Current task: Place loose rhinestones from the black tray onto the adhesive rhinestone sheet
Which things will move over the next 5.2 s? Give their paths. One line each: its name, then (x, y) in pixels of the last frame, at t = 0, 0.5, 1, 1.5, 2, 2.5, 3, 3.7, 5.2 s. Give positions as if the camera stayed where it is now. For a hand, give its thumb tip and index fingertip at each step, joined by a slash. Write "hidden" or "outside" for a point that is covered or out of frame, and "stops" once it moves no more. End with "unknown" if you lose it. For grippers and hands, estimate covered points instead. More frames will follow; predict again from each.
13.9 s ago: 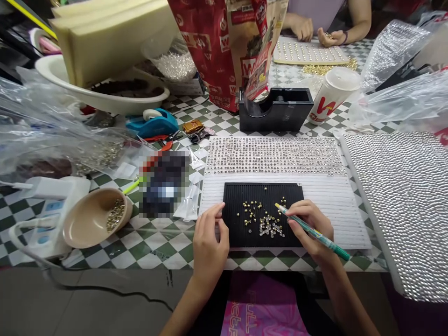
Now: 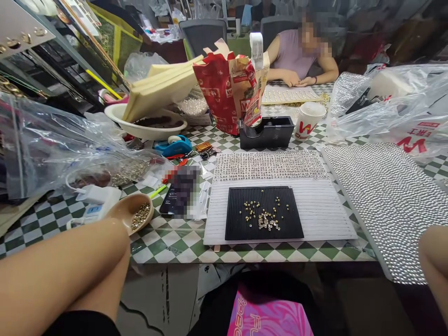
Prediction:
black ridged tray: (263, 212) (263, 212) (263, 212) (264, 213) (264, 214) (262, 214) (253, 214) (248, 211) (269, 162)
green rhinestone picker pen: hidden hidden (342, 237) (314, 239) (318, 234) (316, 230) (366, 219) (383, 220) (384, 283)
white lined sheet partly covered with rhinestones: (277, 189) (277, 189) (277, 189) (277, 189) (277, 189) (277, 189) (277, 190) (287, 197) (279, 233)

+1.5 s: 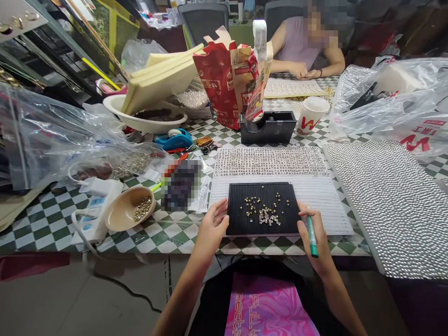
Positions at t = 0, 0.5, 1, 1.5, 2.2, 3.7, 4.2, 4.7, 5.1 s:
black ridged tray: (263, 208) (263, 208) (261, 209) (252, 209) (248, 206) (269, 158) stops
green rhinestone picker pen: (311, 234) (315, 230) (314, 226) (363, 216) (379, 217) (376, 277) (412, 286) (421, 294) (403, 283)
white lined sheet partly covered with rhinestones: (275, 185) (275, 185) (275, 185) (277, 185) (286, 193) (277, 227) stops
left hand: (232, 214)/(226, 200) (230, 206)/(225, 194) (230, 201)/(225, 190) (225, 198)/(219, 188) (218, 198)/(212, 188) (243, 159)/(240, 148) (247, 157)/(244, 146) (248, 159)/(246, 148) (247, 158)/(248, 149)
right hand: (298, 221)/(299, 217) (302, 215)/(301, 213) (299, 213)/(301, 212) (343, 205)/(359, 208) (348, 207)/(367, 209) (349, 260)/(367, 268) (382, 256)/(373, 259) (391, 257)/(372, 252) (375, 250)/(373, 245)

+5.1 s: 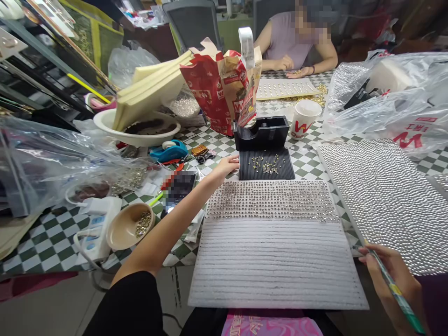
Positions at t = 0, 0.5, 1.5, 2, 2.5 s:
green rhinestone picker pen: (392, 287) (379, 272) (377, 235) (307, 188) (258, 155)
left hand: (242, 167)/(243, 156) (207, 206)/(209, 209) (204, 260)/(200, 260) (202, 260)/(203, 259) (206, 235)/(208, 228)
right hand: (367, 255)/(365, 249) (360, 265)/(353, 258) (362, 240)/(370, 223) (265, 145)/(263, 141) (350, 251)/(352, 232)

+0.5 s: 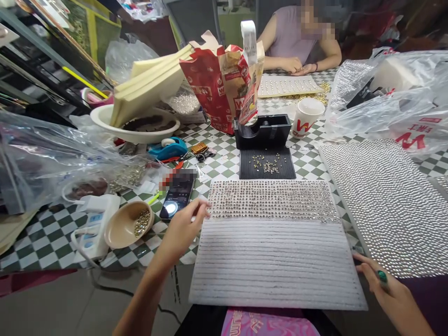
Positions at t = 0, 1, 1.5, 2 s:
green rhinestone picker pen: (379, 274) (379, 237) (309, 189) (260, 154)
left hand: (208, 206)/(209, 209) (203, 259)/(200, 259) (202, 260)/(202, 258) (206, 235)/(208, 227)
right hand: (360, 266)/(353, 259) (363, 242)/(371, 225) (267, 144)/(264, 140) (351, 252)/(353, 233)

